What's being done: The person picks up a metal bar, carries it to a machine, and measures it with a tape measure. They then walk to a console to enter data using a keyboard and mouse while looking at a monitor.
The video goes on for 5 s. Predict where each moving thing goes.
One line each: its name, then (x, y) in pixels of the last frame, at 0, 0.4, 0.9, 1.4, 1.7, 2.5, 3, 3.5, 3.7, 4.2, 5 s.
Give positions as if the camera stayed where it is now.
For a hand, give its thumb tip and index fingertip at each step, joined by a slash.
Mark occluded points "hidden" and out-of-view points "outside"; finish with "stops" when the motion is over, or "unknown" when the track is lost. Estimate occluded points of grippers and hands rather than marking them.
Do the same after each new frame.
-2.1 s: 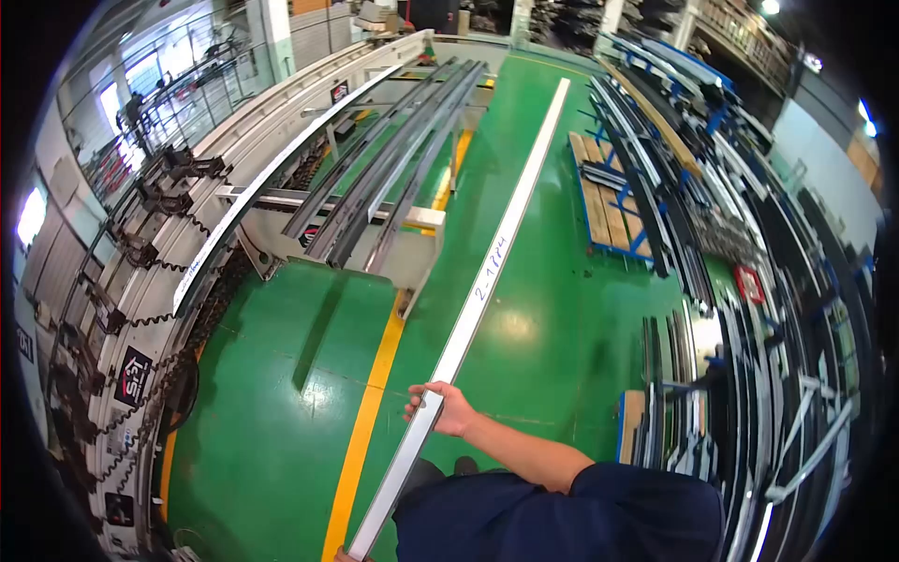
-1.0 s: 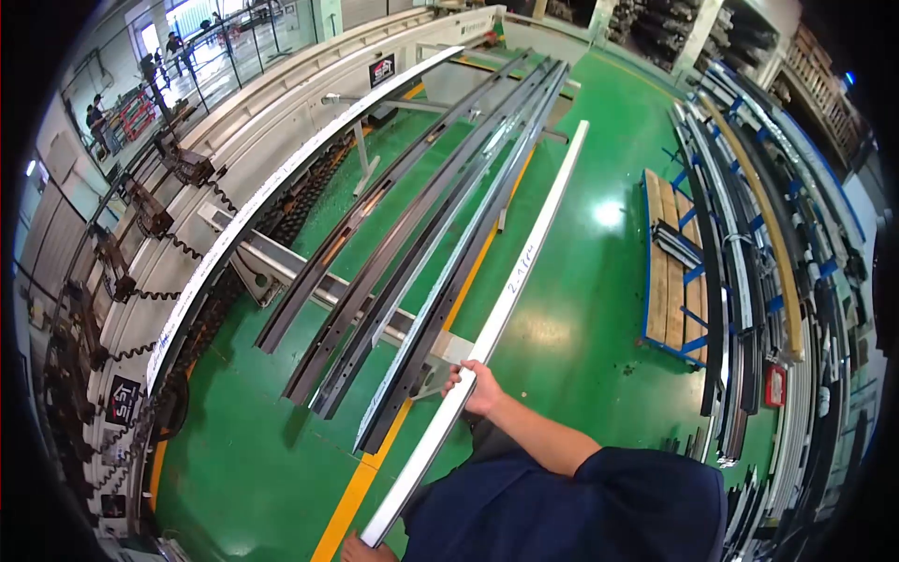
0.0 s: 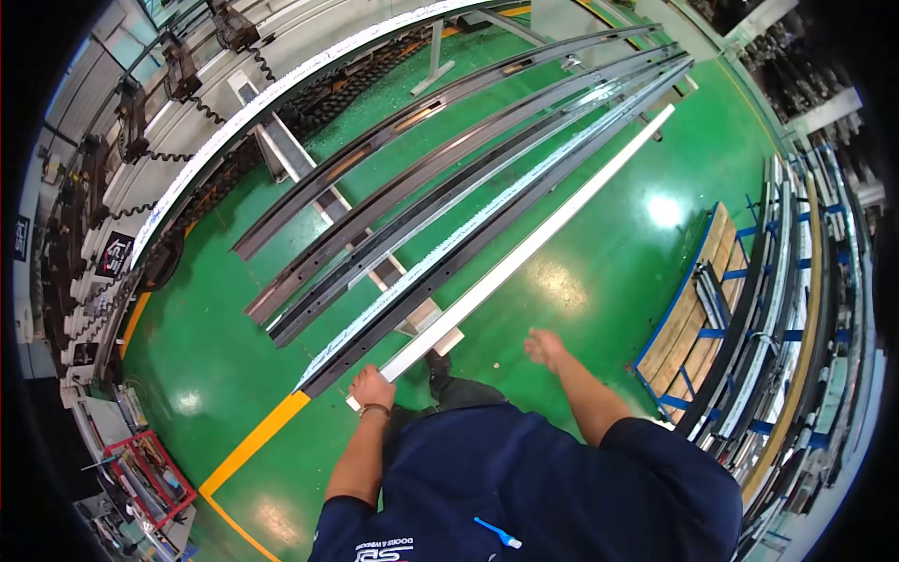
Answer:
long white metal bar: (523, 253) (527, 250) (510, 281) stops
left hand: (386, 384)/(374, 372) (390, 384)/(377, 371) (352, 440)/(324, 426) (323, 539)/(328, 542) (293, 531)/(299, 528) (256, 547)/(263, 545) outside outside outside outside unknown
right hand: (527, 329)/(528, 332) (520, 361)/(521, 363) (445, 391)/(455, 387) (313, 460)/(332, 452) (288, 453)/(296, 444) (180, 483)/(184, 479) (187, 511)/(190, 508) (180, 541)/(181, 538) (181, 559)/(182, 557) outside outside/(156, 561)

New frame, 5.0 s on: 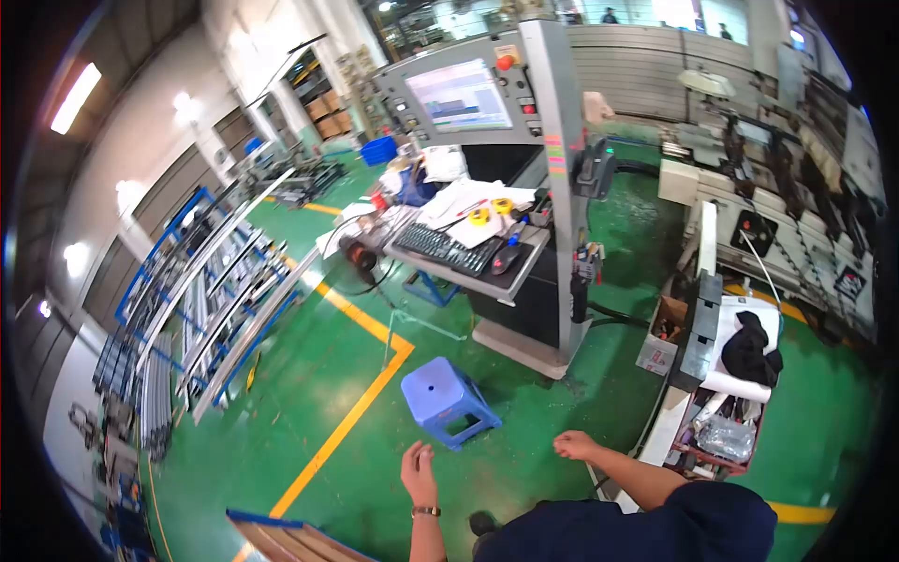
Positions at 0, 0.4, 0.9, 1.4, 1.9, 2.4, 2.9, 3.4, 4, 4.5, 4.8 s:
yellow tape measure: (480, 216) (480, 216) (482, 218) (555, 299) outside outside hidden hidden hidden hidden hidden
left hand: (424, 452)/(420, 444) (465, 277)/(454, 260) (486, 227)/(478, 207) (558, 305)/(557, 315) outside outside unknown
right hand: (553, 445)/(553, 444) (613, 443)/(612, 442) (566, 468)/(565, 474) (601, 491)/(602, 490) outside unknown

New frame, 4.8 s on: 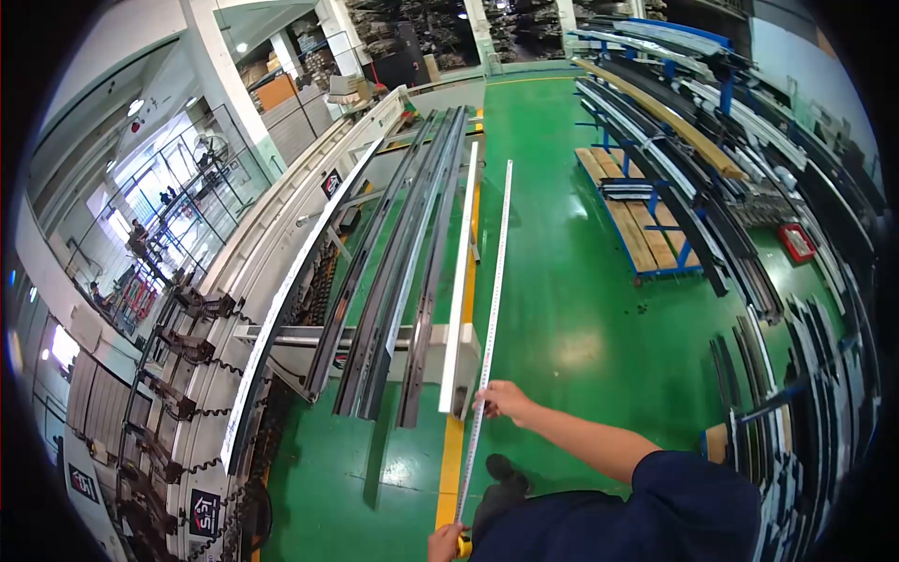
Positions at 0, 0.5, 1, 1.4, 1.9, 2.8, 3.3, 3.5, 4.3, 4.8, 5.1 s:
yellow tape measure: (462, 545) (428, 411) (448, 342) (456, 293) (460, 288) (462, 291) (462, 332) (454, 363) (451, 425) stops
left hand: (463, 529)/(469, 531) (426, 390)/(433, 401) (446, 355)/(452, 352) (450, 299)/(459, 304) (458, 294)/(465, 300) (458, 296)/(464, 304) (453, 321)/(458, 329) (445, 350)/(447, 360) (439, 413)/(444, 424) stops
right hand: (479, 391)/(476, 397) (430, 340)/(431, 347) (453, 227)/(453, 229) (458, 197)/(458, 200) (465, 195)/(464, 197) (467, 195)/(466, 198) (466, 214)/(466, 218) (477, 247)/(478, 252) (507, 318)/(509, 323) (515, 323)/(519, 327) (514, 324)/(518, 328)

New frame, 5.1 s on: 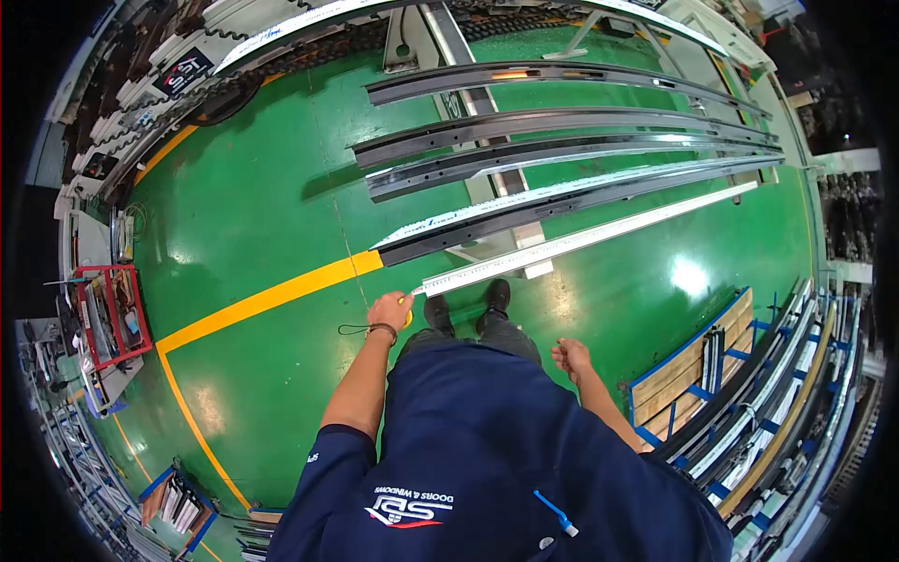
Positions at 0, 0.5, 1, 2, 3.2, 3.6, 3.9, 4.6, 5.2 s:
long white metal bar: (604, 232) (604, 232) (604, 232) (604, 232) (683, 223) (678, 215) (664, 211) (647, 214) (612, 230)
yellow tape measure: (406, 316) (406, 316) (426, 330) (519, 314) hidden hidden (458, 366) (473, 350) (397, 419)
left hand: (413, 297)/(405, 299) (413, 297)/(406, 300) (444, 314)/(440, 322) (536, 302)/(526, 313) (498, 349)/(488, 350) (477, 369)/(470, 367) (468, 352)/(462, 346) (471, 323)/(467, 329) (381, 404)/(390, 406)
right hand: (560, 339)/(556, 340) (561, 335)/(557, 336) (578, 285)/(552, 286) (607, 261)/(597, 267) (632, 221)/(630, 234) (625, 211)/(633, 224) (630, 211)/(623, 212) (633, 211)/(618, 213) (487, 315)/(490, 319)

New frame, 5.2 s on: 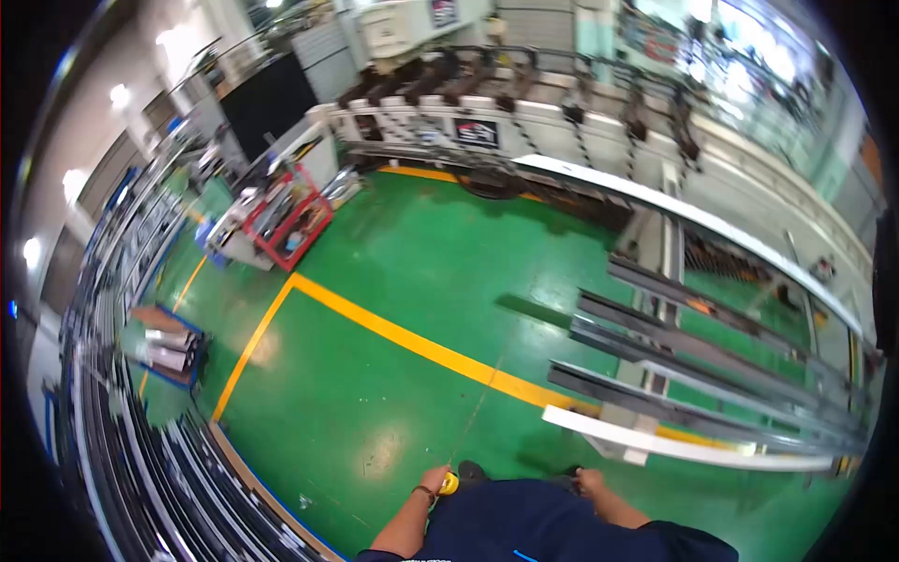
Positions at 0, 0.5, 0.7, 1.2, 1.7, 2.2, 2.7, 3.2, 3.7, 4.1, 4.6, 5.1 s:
yellow tape measure: (448, 482) (360, 417) (330, 373) (278, 300) (259, 251) (254, 207) (256, 207) (246, 202) stops
left hand: (450, 462)/(452, 471) (348, 408)/(355, 408) (320, 364)/(326, 363) (255, 310)/(263, 314) (215, 298)/(220, 304) (218, 298)/(222, 304) (202, 288)/(205, 293) (174, 293)/(175, 295) (175, 262)/(177, 263) (187, 236)/(189, 239) (206, 211)/(209, 212) (217, 203)/(221, 202)
right hand: (575, 467)/(572, 472) (405, 393)/(413, 396) (331, 359)/(338, 368) (272, 291)/(278, 300) (257, 244)/(255, 251) (250, 203)/(252, 205) (251, 205)/(255, 205) (233, 209)/(237, 208) (212, 189)/(213, 192) (200, 173)/(201, 173) (201, 170)/(202, 170) (199, 167)/(203, 163)

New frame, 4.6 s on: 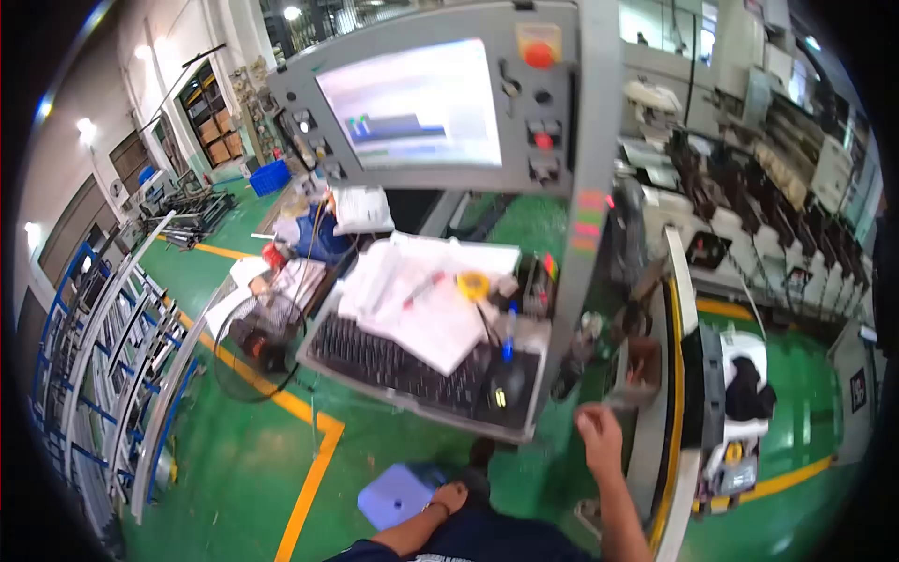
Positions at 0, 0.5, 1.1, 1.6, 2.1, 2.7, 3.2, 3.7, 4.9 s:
left hand: (467, 494)/(464, 489) (498, 459)/(501, 448) (453, 466)/(456, 455) (392, 444)/(400, 434) (304, 331)/(303, 320) (321, 328)/(322, 315) (327, 337)/(327, 319) stops
right hand: (581, 418)/(581, 415) (500, 390)/(522, 363) (480, 392)/(503, 365) (483, 382)/(502, 365) stops

